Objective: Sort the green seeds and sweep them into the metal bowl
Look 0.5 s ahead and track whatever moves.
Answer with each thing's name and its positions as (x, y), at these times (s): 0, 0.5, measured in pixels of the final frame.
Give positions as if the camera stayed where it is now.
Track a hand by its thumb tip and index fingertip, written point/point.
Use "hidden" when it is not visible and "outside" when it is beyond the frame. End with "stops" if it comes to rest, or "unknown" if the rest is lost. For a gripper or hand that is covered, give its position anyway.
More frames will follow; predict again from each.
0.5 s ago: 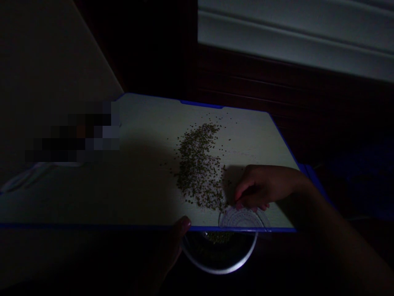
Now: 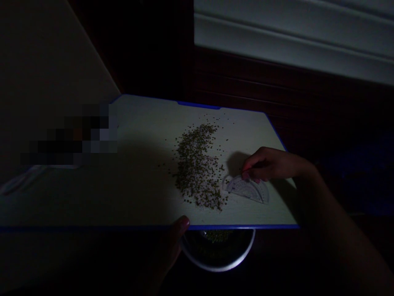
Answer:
clear plastic protractor: (246, 189) (250, 180)
right hand: (246, 179)/(245, 183) (249, 169)/(247, 174)

